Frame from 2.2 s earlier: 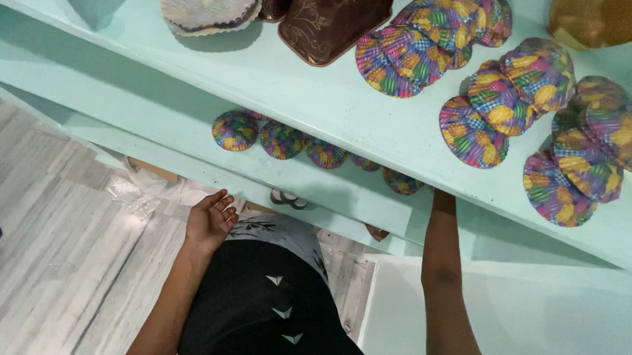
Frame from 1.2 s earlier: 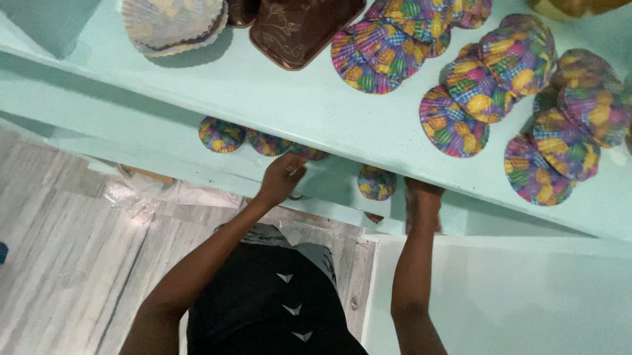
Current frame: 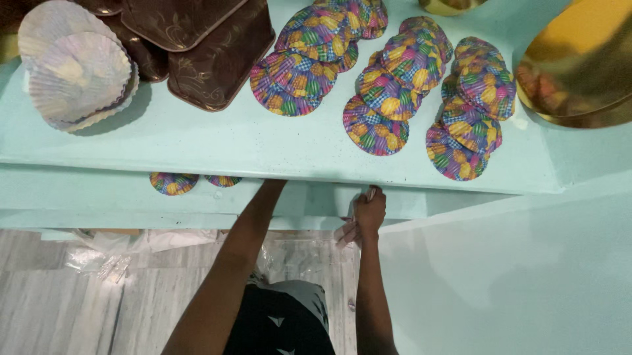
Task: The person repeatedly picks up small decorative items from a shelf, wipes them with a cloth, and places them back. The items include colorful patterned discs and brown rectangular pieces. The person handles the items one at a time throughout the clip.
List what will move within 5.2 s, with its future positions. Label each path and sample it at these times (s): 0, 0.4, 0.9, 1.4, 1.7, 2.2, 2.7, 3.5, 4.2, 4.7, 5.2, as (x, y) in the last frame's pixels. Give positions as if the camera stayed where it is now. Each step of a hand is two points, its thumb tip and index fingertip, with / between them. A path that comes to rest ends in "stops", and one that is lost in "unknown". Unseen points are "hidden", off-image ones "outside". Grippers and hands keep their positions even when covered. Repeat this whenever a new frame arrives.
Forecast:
pinkish-white wiping cloth: (349, 231) (366, 253) (349, 203) (327, 253) (302, 269) (279, 272) (281, 277) (204, 251) (227, 309) (249, 269) (252, 300)
colorful patterned paper liner: (79, 76) (79, 76) (79, 76) (79, 76) (79, 76) (37, 64) (14, 70) (209, 253) (250, 272) (234, 250) (220, 250)
left hand: (307, 144)/(303, 131) (319, 152)/(315, 137) (327, 161)/(322, 143) (286, 229)/(292, 210) (80, 134)/(49, 105) (80, 105)/(69, 104) outside (209, 273)/(216, 276) (236, 244)/(234, 231) (233, 243)/(237, 219) (194, 221)/(221, 214)
right hand: (364, 196)/(372, 188) (382, 221)/(391, 211) (350, 205)/(345, 188) (337, 218)/(338, 208) (305, 237)/(316, 248) (282, 245)/(294, 254) (288, 249)/(298, 258) (191, 252)/(193, 212) (271, 251)/(258, 246) (260, 266)/(242, 244) (260, 284)/(269, 280)

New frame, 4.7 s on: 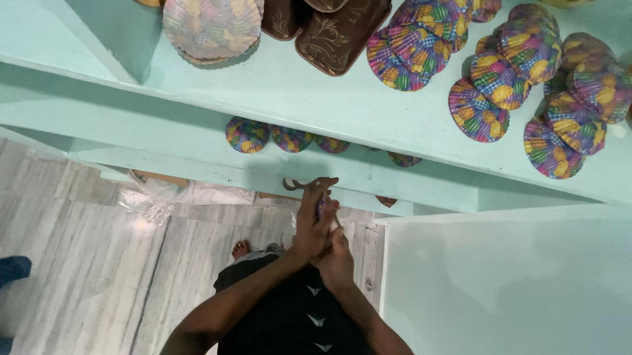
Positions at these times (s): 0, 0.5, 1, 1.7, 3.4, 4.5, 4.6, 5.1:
pinkish-white wiping cloth: (331, 229) (324, 259) (353, 260) (421, 173) (378, 218) (331, 234) (338, 224) (283, 245)
colorful patterned paper liner: (322, 209) (306, 208) (343, 210) hidden hidden hidden hidden hidden
colorful patterned paper liner: (211, 25) (211, 25) (211, 25) (211, 25) (211, 25) (204, 127) (226, 161) (271, 208)
left hand: (335, 200)/(334, 179) (290, 177)/(311, 174) (317, 184)/(324, 200) (250, 194)/(260, 196) (243, 144)/(238, 140) (175, 130)/(180, 126) (199, 163)/(219, 147) (257, 205)/(275, 183)
right hand: (344, 227)/(323, 206) (333, 245)/(341, 243) (363, 230)/(364, 226) (444, 122)/(446, 119) (400, 200)/(402, 197) (358, 225)/(360, 215) (371, 225)/(371, 210) (274, 258)/(286, 254)

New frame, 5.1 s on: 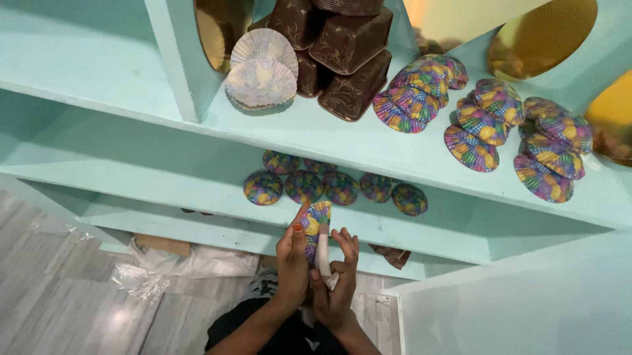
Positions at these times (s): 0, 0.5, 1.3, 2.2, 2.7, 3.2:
pinkish-white wiping cloth: (324, 258) (341, 241) (368, 238) (363, 236) (340, 241) (360, 271)
colorful patterned paper liner: (313, 227) (333, 259) (354, 258) (353, 246) (329, 238) (349, 239)
left hand: (300, 226)/(312, 211) (335, 256)/(345, 244) (334, 248)/(351, 250) (372, 232)/(365, 204) (334, 215)/(339, 198) (344, 213)/(349, 210)
right hand: (317, 269)/(326, 267) (335, 250)/(338, 238) (388, 228)/(381, 213) (375, 252)/(355, 233) (350, 266)/(338, 257) (372, 253)/(370, 246)

